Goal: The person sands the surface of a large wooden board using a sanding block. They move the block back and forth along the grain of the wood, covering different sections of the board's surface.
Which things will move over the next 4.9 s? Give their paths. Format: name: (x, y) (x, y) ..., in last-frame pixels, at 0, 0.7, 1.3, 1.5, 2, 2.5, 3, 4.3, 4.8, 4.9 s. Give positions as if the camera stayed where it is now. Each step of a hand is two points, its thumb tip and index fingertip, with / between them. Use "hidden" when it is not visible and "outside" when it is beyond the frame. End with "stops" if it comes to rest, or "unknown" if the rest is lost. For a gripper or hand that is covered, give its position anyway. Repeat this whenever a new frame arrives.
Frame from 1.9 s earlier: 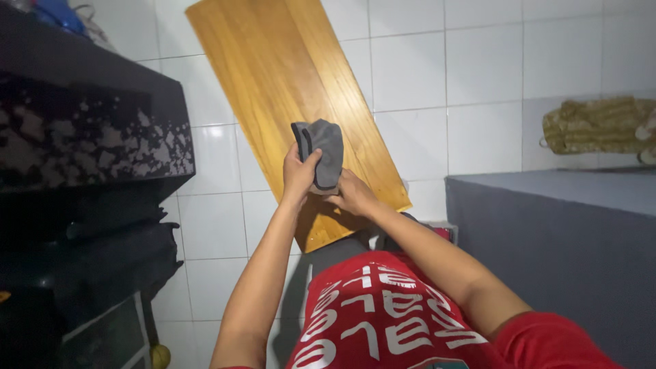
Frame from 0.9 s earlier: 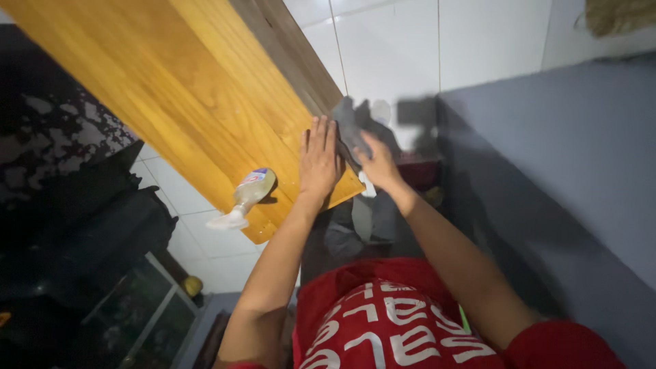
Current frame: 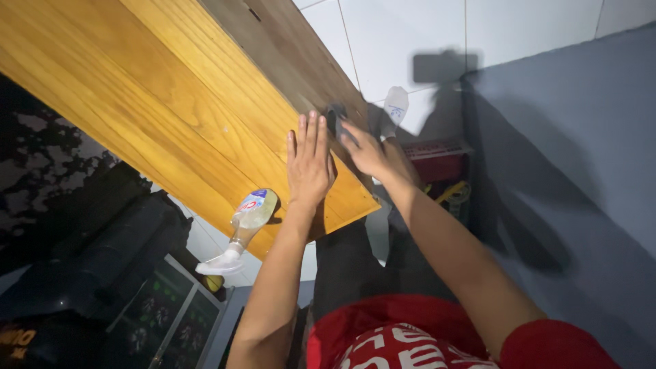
gray cloth: (336, 123) (333, 135) (354, 137) (356, 150) (324, 120) (323, 118) (291, 88) (299, 85) (325, 130) (318, 128)
left hand: (324, 152)/(320, 118) (329, 154)/(320, 120) (324, 153)/(318, 118) (323, 154)/(315, 116) (335, 150)/(321, 118) (301, 128)/(275, 97) (301, 125)/(278, 95) (305, 131)/(282, 102) (309, 132)/(287, 102) (311, 135)/(289, 103)
right hand: (341, 135)/(340, 117) (339, 153)/(335, 134) (357, 149)/(359, 136) (361, 165)/(360, 151) (332, 150)/(322, 125) (330, 141)/(329, 121) (305, 119)/(294, 96) (310, 105)/(305, 86) (335, 142)/(325, 128) (329, 138)/(319, 125)

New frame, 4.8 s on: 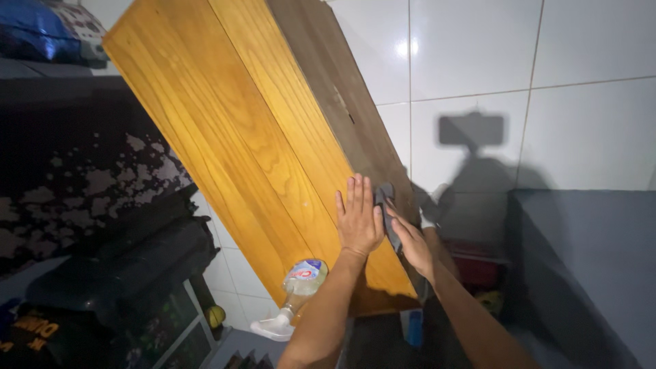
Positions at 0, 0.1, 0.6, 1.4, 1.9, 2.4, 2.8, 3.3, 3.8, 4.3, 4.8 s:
gray cloth: (386, 208) (382, 206) (359, 150) (360, 161) (381, 166) (376, 190) (375, 162) (397, 223) (379, 193) (404, 227) (403, 238)
left hand: (376, 209)/(364, 180) (377, 211)/(365, 181) (377, 214)/(363, 185) (379, 215)/(365, 187) (377, 216)/(365, 188) (377, 211)/(362, 183) (374, 213)/(360, 183) (371, 206)/(358, 177) (405, 239)/(404, 211) (403, 233)/(401, 205) (401, 232)/(399, 204)
right hand: (394, 221)/(386, 207) (391, 217)/(382, 203) (370, 164)/(365, 152) (372, 178)/(364, 162) (385, 176)/(385, 166) (384, 212)/(376, 193) (379, 175)/(378, 162) (400, 240)/(398, 225) (389, 221)/(385, 201) (408, 239)/(406, 223) (404, 265)/(399, 242)

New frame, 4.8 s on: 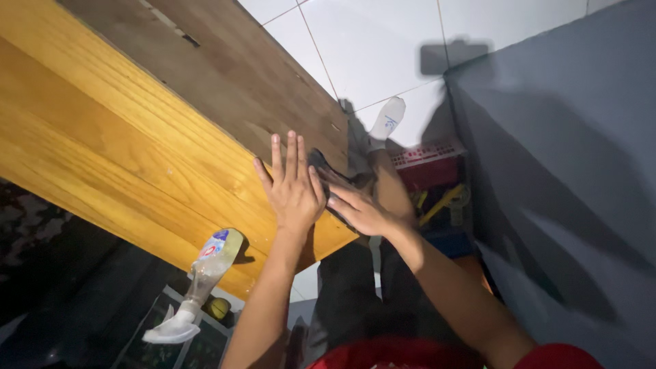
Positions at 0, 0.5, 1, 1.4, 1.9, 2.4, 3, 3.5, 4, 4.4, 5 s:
gray cloth: (323, 170) (293, 118) (322, 128) (301, 111) (308, 100) (313, 121) (275, 84) (318, 111) (284, 100) (315, 102) (310, 118)
left hand: (311, 168)/(298, 135) (315, 170)/(298, 142) (316, 167)/(302, 134) (311, 141)/(305, 111) (310, 144)/(299, 117) (308, 144)/(295, 119) (298, 126)/(284, 102) (304, 134)/(296, 112) (306, 135)/(301, 107) (305, 134)/(294, 112) (313, 136)/(293, 115)
right hand: (331, 200)/(320, 177) (302, 140)/(295, 121) (329, 141)/(325, 127) (313, 143)/(305, 119) (311, 116)/(308, 100) (320, 147)/(312, 123) (287, 106)/(280, 87) (322, 130)/(319, 111) (296, 134)/(286, 109) (316, 115)/(316, 101) (317, 143)/(308, 122)

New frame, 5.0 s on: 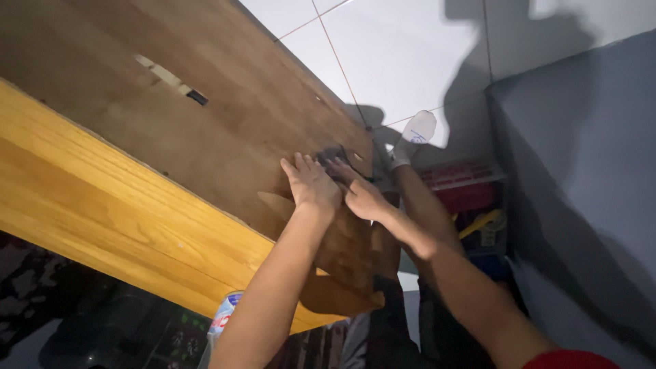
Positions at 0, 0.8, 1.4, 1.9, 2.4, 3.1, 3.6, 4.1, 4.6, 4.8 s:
gray cloth: (332, 160) (338, 138) (319, 148) (322, 126) (341, 153) (310, 126) (342, 147) (321, 146) (326, 122) (339, 130)
left hand: (335, 183)/(315, 159) (325, 184)/(315, 158) (326, 182)/(318, 160) (324, 181)/(319, 158) (321, 177)/(312, 156) (320, 179)/(310, 155) (320, 177)/(314, 154) (316, 171)/(309, 148) stops
right hand: (338, 187)/(330, 163) (340, 153)/(338, 137) (329, 178)/(321, 154) (325, 148)/(322, 128) (343, 173)/(339, 153) (315, 145)/(312, 126) (344, 163)/(343, 145) (321, 174)/(316, 152) (328, 139)/(327, 120) (338, 142)/(339, 126)

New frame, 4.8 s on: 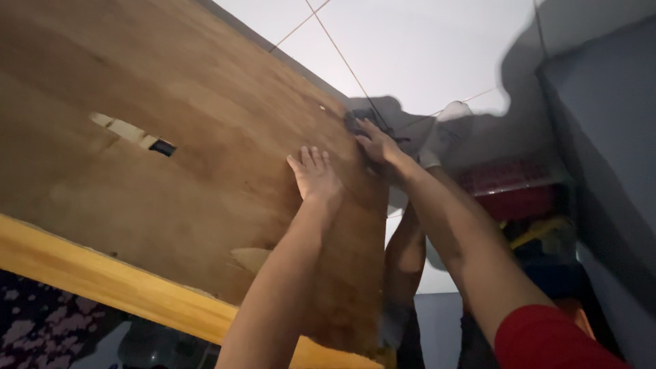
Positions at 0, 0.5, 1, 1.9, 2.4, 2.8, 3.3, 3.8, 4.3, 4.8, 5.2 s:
gray cloth: (359, 123) (362, 156) (315, 175) (329, 174) (282, 221) (281, 179) (261, 232) (266, 196) (232, 218) (280, 170) (280, 220)
left hand: (331, 177)/(323, 151) (333, 185)/(322, 163) (312, 211)/(301, 184) (291, 224)/(281, 197) (269, 261)/(251, 210) (254, 264)/(232, 210) (250, 263)/(224, 219) (219, 257)/(180, 215) (221, 266)/(185, 223) (228, 264)/(195, 221) (230, 265)/(193, 227)
right hand: (359, 136)/(358, 119) (366, 176)/(362, 154) (326, 206)/(316, 179) (337, 194)/(330, 170) (289, 253)/(269, 223) (296, 203)/(276, 175) (268, 264)/(254, 229) (281, 226)/(271, 198) (253, 254)/(239, 223) (290, 191)/(287, 166) (295, 245)/(289, 213)

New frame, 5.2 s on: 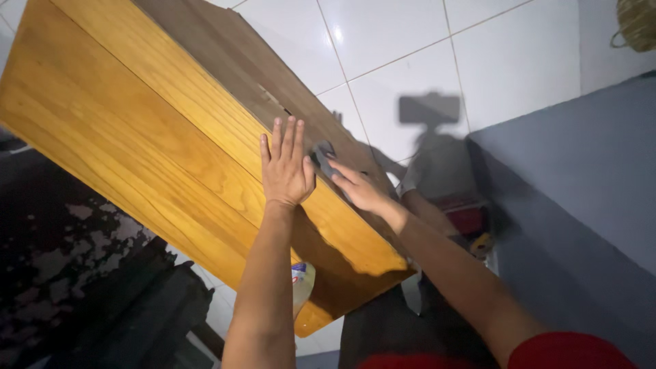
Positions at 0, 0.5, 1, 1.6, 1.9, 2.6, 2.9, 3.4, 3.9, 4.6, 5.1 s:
gray cloth: (325, 160) (283, 109) (319, 148) (264, 98) (287, 110) (251, 94) (276, 107) (273, 105) (258, 97) (298, 108) (317, 147)
right hand: (334, 176)/(329, 160) (298, 133)/(290, 115) (327, 171)/(320, 153) (277, 119)/(270, 99) (301, 128)/(293, 109) (269, 121)/(255, 96) (298, 132)/(284, 110) (292, 128)/(278, 106) (277, 122)/(265, 98) (301, 118)/(298, 104) (327, 170)/(319, 149)

